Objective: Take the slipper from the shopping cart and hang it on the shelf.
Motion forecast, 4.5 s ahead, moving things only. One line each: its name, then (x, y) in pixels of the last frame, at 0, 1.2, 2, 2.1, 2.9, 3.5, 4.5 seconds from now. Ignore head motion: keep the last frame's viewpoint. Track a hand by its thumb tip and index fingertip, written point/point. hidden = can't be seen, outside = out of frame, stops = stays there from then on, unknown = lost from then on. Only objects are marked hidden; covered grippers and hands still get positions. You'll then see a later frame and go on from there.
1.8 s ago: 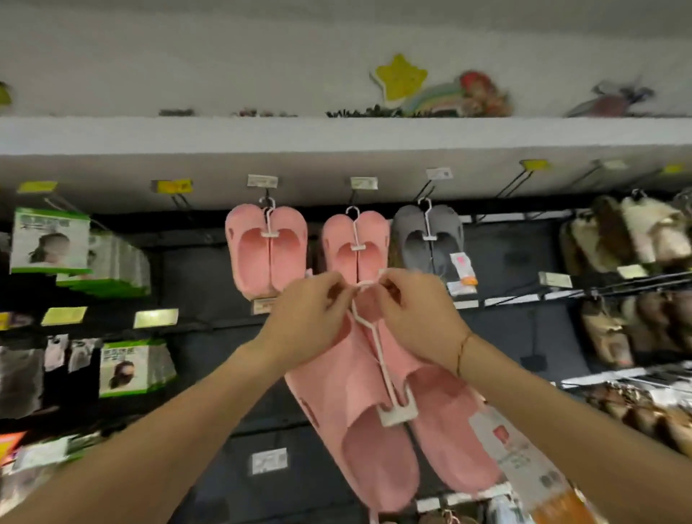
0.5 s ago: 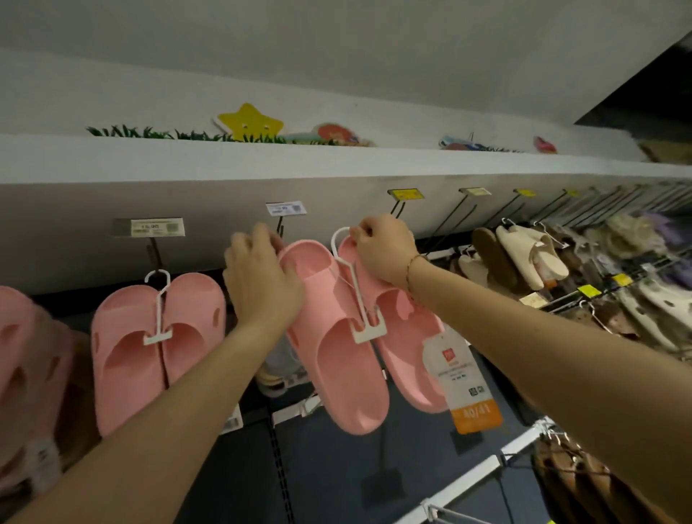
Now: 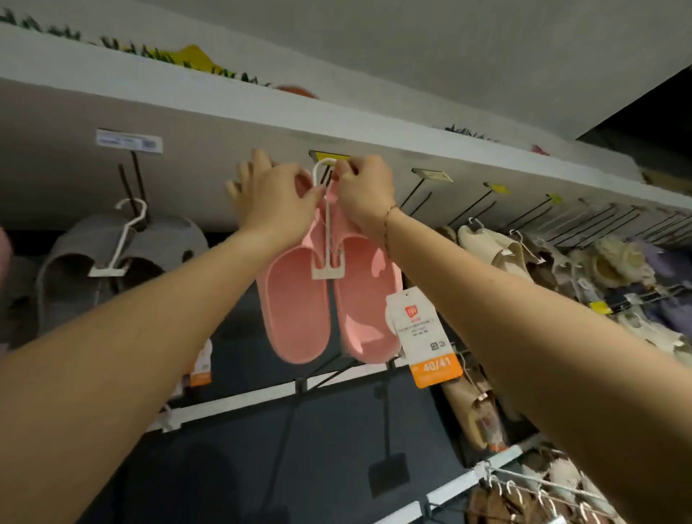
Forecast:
pair of pink slippers: (329, 276) (325, 236) (309, 307) (309, 301) (302, 303) stops
left hand: (323, 180)/(310, 178) (321, 170)/(318, 181) (304, 292)/(292, 276) (302, 312)/(289, 292) (260, 317)/(248, 326) unknown
right hand: (342, 165)/(335, 187) (338, 167)/(330, 178) (310, 291)/(311, 274) (309, 306)/(309, 289) unknown

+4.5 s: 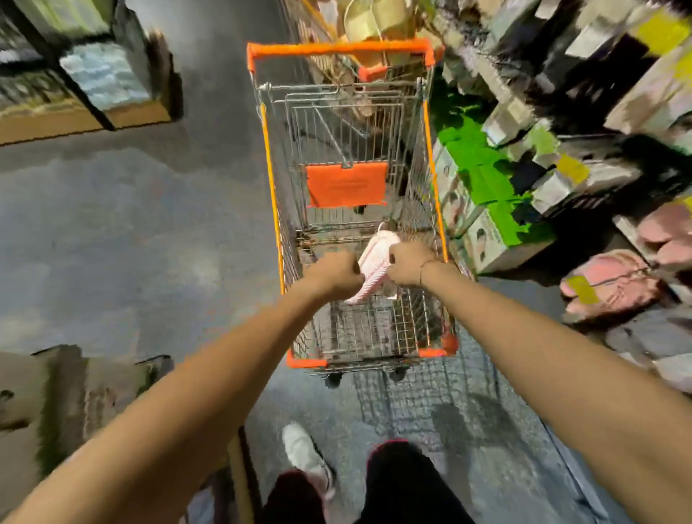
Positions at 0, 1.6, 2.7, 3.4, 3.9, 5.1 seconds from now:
pair of pink slippers: (374, 265) (363, 229) hidden hidden hidden hidden
left hand: (360, 274)/(353, 281) (342, 228)/(354, 196) unknown
right hand: (388, 272)/(393, 266) (363, 195)/(365, 202) outside unknown

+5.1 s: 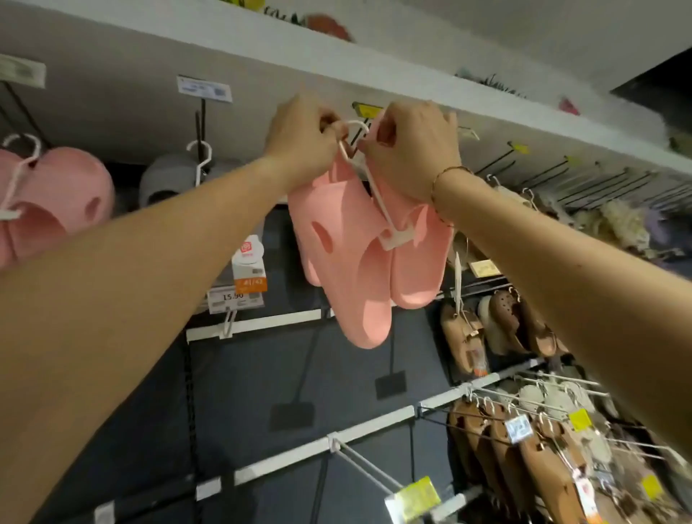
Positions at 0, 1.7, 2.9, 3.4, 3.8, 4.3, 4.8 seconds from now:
pair of pink slippers: (370, 238) (367, 201) (340, 260) hidden hidden hidden hidden
left hand: (343, 124)/(343, 138) (352, 128)/(351, 132) (258, 290)/(254, 298) unknown
right hand: (368, 130)/(382, 140) (373, 140)/(368, 148) unknown

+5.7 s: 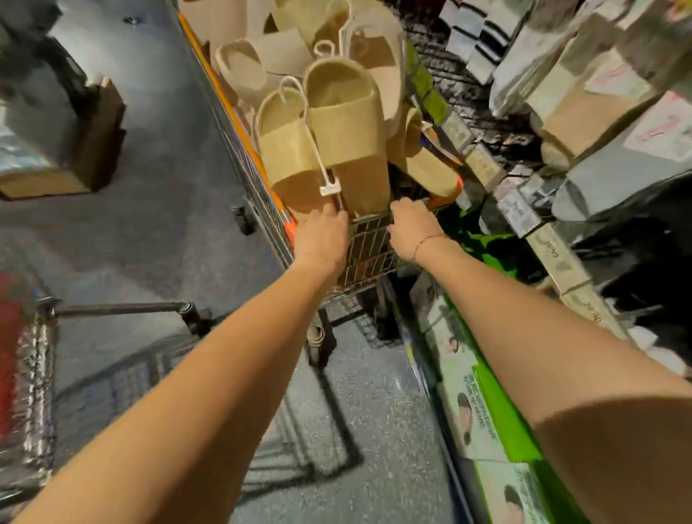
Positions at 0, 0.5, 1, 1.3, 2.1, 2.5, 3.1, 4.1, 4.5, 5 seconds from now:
orange shopping cart full of slippers: (330, 124) (318, 186) outside hidden hidden hidden hidden hidden hidden hidden
left hand: (334, 228)/(336, 222) (300, 317)/(295, 311) outside outside unknown
right hand: (390, 223)/(394, 210) (363, 295)/(375, 301) outside outside unknown

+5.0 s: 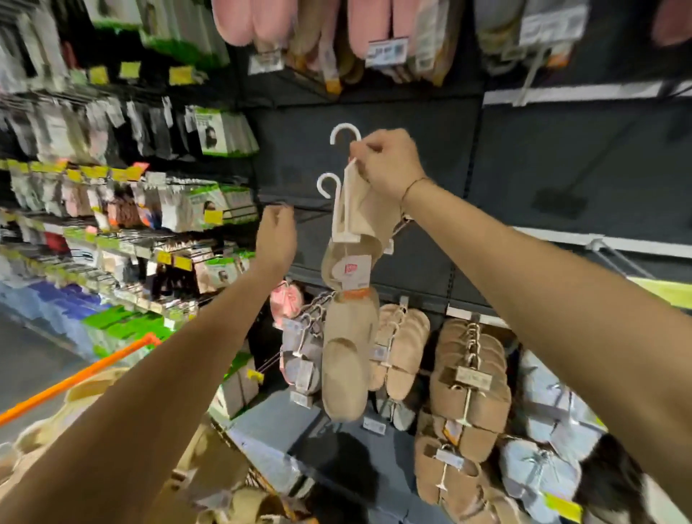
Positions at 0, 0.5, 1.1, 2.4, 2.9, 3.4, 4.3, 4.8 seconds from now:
pair of beige slippers: (355, 286) (486, 272) (568, 204) outside outside outside outside outside
left hand: (289, 210)/(294, 218) (460, 283)/(460, 295) (486, 166)/(475, 180) outside outside outside outside unknown
right hand: (352, 146)/(351, 164) (502, 84)/(493, 109) outside outside outside outside outside (310, 243)/(314, 248)

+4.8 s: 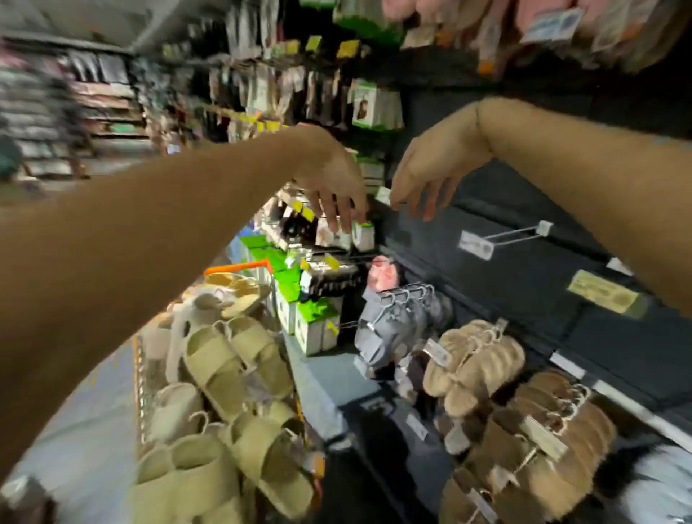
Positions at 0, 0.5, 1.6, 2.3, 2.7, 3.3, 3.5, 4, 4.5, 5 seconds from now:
pair of yellow slippers: (238, 362) (216, 347) (234, 281) hidden hidden hidden hidden hidden hidden hidden
right hand: (384, 208)/(390, 216) (218, 324)/(230, 329) (281, 257)/(277, 266) unknown

